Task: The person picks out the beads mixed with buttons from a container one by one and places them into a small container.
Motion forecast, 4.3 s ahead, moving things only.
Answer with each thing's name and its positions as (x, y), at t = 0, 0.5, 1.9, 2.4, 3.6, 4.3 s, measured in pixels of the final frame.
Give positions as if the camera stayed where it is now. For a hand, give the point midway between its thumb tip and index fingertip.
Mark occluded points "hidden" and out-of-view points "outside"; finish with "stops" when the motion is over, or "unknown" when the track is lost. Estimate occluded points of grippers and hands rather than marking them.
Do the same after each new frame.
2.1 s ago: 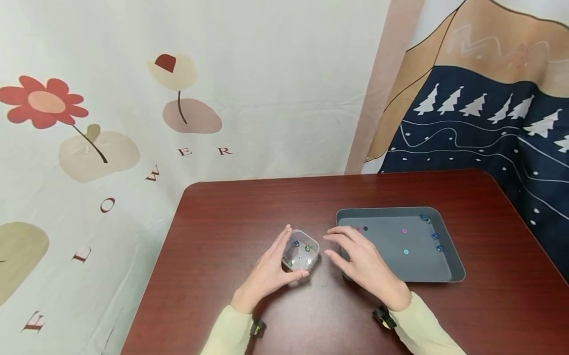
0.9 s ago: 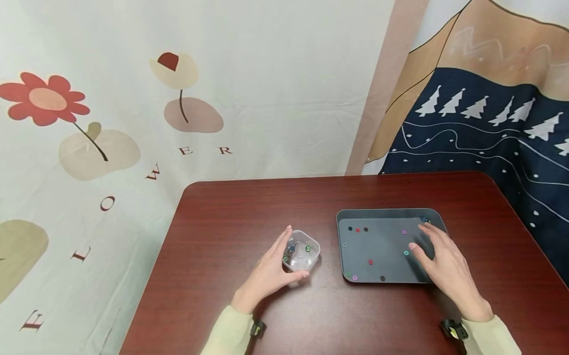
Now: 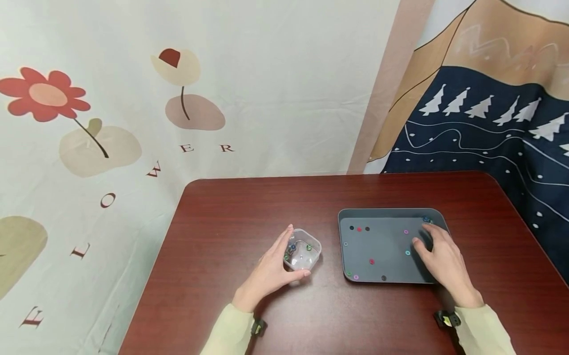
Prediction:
right hand: (412, 233) (421, 237) (441, 229) (442, 231) (440, 226) (440, 224)

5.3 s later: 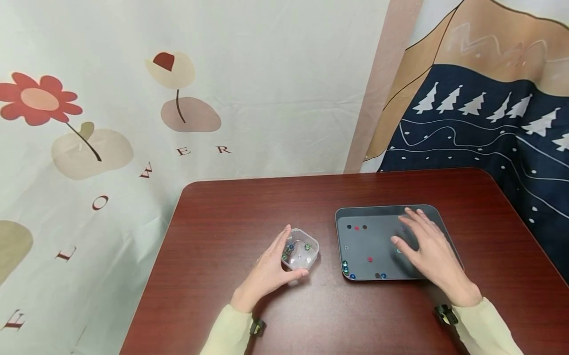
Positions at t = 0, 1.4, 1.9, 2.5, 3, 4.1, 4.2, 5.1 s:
green glass bead: (344, 263) (344, 263) (344, 263) (345, 263) (347, 264) (344, 248) (341, 247) (311, 248)
right hand: (389, 230) (340, 262) (339, 265) (338, 268) (340, 269) (335, 253) (331, 252) (301, 252)

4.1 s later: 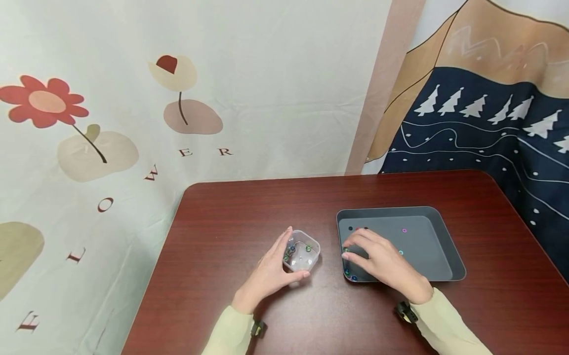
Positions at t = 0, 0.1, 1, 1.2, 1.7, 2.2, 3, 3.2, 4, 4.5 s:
green glass bead: (345, 249) (342, 249) (312, 249) (307, 252) (305, 254) stops
right hand: (336, 254) (333, 253) (303, 253) (297, 255) (293, 256) (317, 246) (343, 254) (344, 255) (339, 268) (339, 270)

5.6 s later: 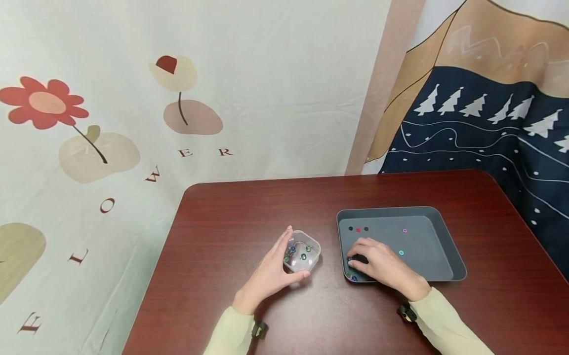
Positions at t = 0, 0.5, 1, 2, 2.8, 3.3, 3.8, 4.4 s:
blue glass bead: (350, 259) (351, 250) (334, 249) (305, 253) (307, 260) stops
right hand: (341, 262) (343, 253) (326, 253) (298, 256) (296, 257) (324, 247) (342, 257) (343, 265)

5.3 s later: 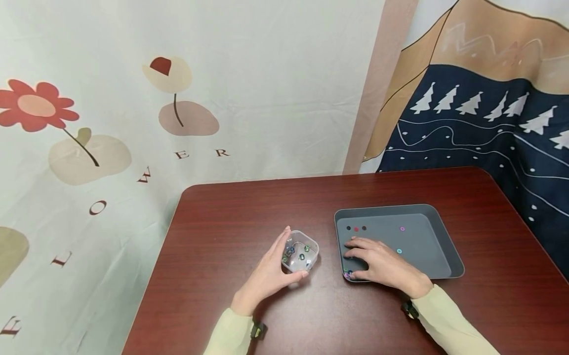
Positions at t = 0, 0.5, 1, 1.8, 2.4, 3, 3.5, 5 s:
blue glass bead: (350, 274) (347, 270) (345, 268) (347, 254) (336, 248) (318, 248) (305, 248) (303, 246)
right hand: (341, 267) (339, 271) (338, 270) (339, 257) (328, 252) (311, 251) (298, 251) (341, 255)

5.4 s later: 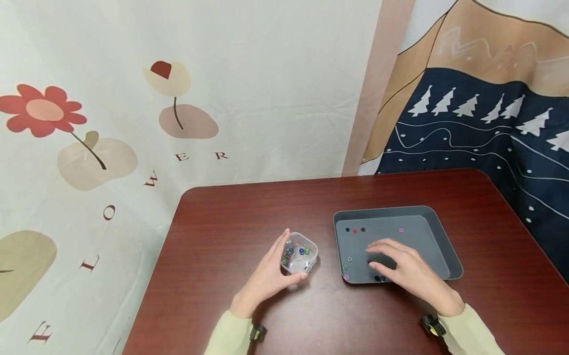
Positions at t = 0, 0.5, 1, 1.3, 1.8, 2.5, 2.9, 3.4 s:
blue glass bead: (382, 279) (382, 279) (382, 279) (382, 279) (367, 278) (353, 281) (348, 281) (345, 270)
right hand: (361, 260) (375, 263) (382, 266) (380, 268) (364, 271) (345, 273) (342, 274) (337, 270)

